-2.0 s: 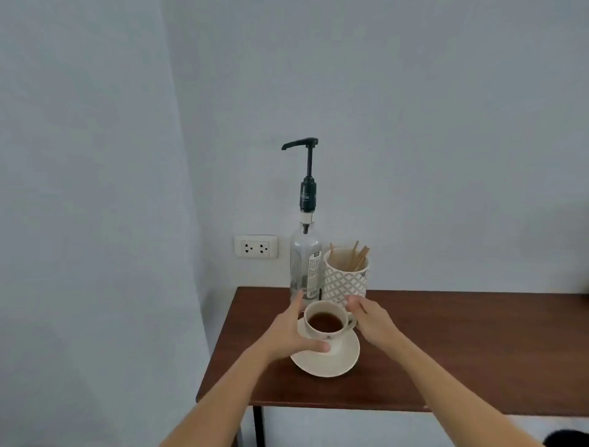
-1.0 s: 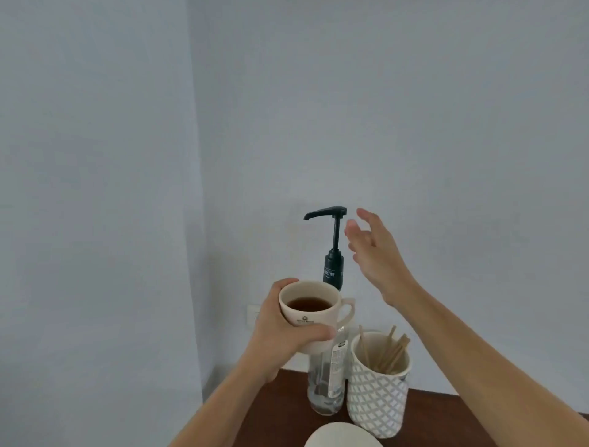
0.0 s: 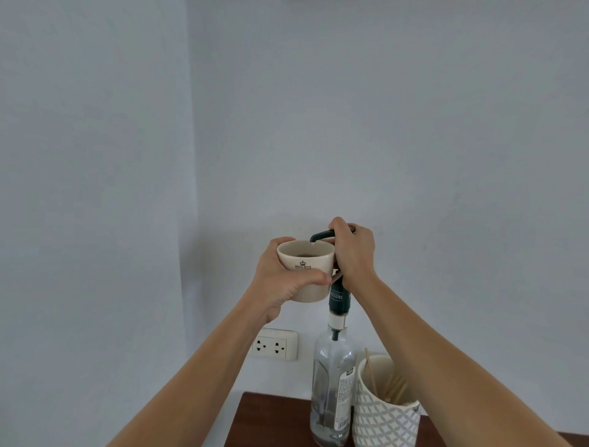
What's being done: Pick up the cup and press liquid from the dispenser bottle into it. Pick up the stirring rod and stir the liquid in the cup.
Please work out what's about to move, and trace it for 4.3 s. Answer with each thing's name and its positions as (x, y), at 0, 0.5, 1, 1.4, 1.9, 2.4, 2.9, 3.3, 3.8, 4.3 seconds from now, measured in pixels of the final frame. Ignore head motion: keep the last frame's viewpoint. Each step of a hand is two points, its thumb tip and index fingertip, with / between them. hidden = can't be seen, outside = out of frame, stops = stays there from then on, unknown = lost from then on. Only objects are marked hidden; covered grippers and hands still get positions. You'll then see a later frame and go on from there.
white cup: (306, 268) (308, 269) (310, 268) (308, 268) (309, 268) (308, 269) (306, 281) (319, 366) outside outside
wooden stirring rod: hidden hidden hidden hidden hidden hidden hidden hidden (404, 380) (401, 441)
left hand: (331, 282)/(304, 243) (333, 283)/(305, 243) (335, 280)/(307, 241) (333, 280)/(306, 242) (334, 281)/(307, 244) (332, 281)/(306, 245) (332, 294)/(302, 252) (344, 399)/(313, 331) outside/(337, 435) outside
right hand: (331, 228)/(330, 239) (335, 233)/(346, 245) (331, 223)/(331, 236) (332, 228)/(339, 240) (331, 226)/(334, 241) (332, 229)/(339, 241) (376, 231)/(367, 247) (409, 365)/(424, 381) (409, 361)/(422, 380) (442, 388)/(437, 408)

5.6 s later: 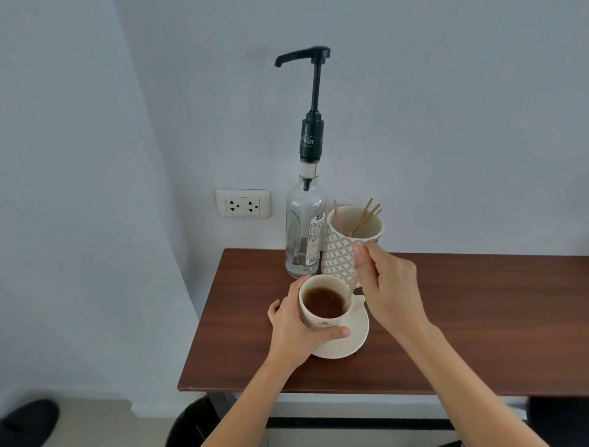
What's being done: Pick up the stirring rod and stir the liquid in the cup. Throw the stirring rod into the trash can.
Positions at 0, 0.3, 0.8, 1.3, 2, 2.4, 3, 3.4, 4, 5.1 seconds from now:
wooden stirring rod: (354, 276) (354, 278) (331, 281) (340, 278) (349, 273) (373, 268) (383, 272) (340, 256) (108, 389) hidden
left hand: (353, 331)/(319, 276) (354, 332)/(319, 277) (353, 332)/(320, 278) (353, 332)/(321, 278) (353, 330)/(320, 277) (352, 330)/(320, 277) (354, 330)/(318, 275) (190, 282)/(181, 266) (111, 304)/(100, 290) (243, 318)/(250, 272)
right hand: (361, 245)/(364, 268) (361, 241)/(365, 265) (354, 249)/(348, 268) (358, 245)/(353, 265) (384, 236)/(372, 256) (416, 243)/(397, 255) (434, 245)/(410, 260) (406, 251)/(381, 259) (130, 372)/(123, 389) (354, 318)/(355, 309)

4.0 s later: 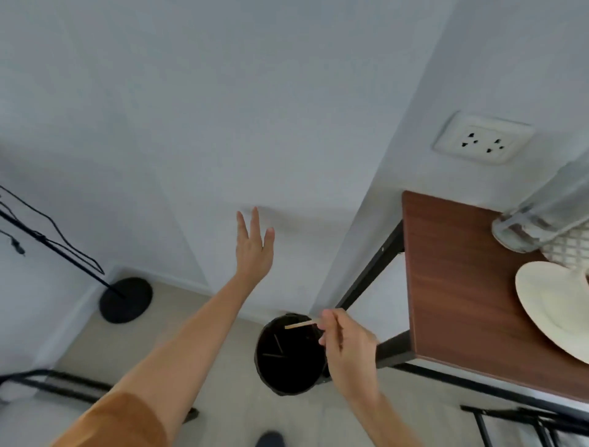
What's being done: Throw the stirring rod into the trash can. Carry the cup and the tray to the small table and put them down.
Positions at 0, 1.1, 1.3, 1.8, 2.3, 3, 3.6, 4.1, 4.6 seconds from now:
white cup: (583, 288) (583, 288) (583, 288) (583, 288) (574, 301) outside outside outside hidden
white saucer: (560, 309) (560, 309) (560, 309) (560, 309) (545, 322) (559, 368) outside outside hidden
left hand: (270, 227)/(254, 207) (567, 312)/(531, 243) outside outside (588, 360)/(541, 272) outside/(544, 311) outside/(561, 423) unknown
right hand: (327, 313)/(318, 327) outside outside outside outside outside outside outside unknown

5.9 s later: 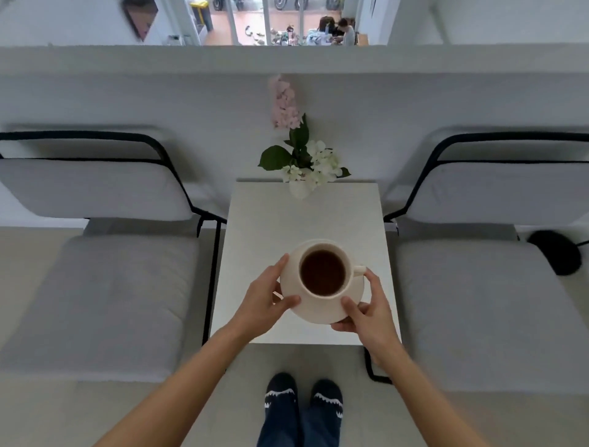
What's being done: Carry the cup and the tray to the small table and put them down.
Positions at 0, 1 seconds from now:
white cup: (324, 272) (309, 274)
white saucer: (322, 284) (309, 281)
left hand: (299, 295)/(286, 251) (295, 289)/(287, 263)
right hand: (341, 299)/(356, 268) (321, 290)/(329, 270)

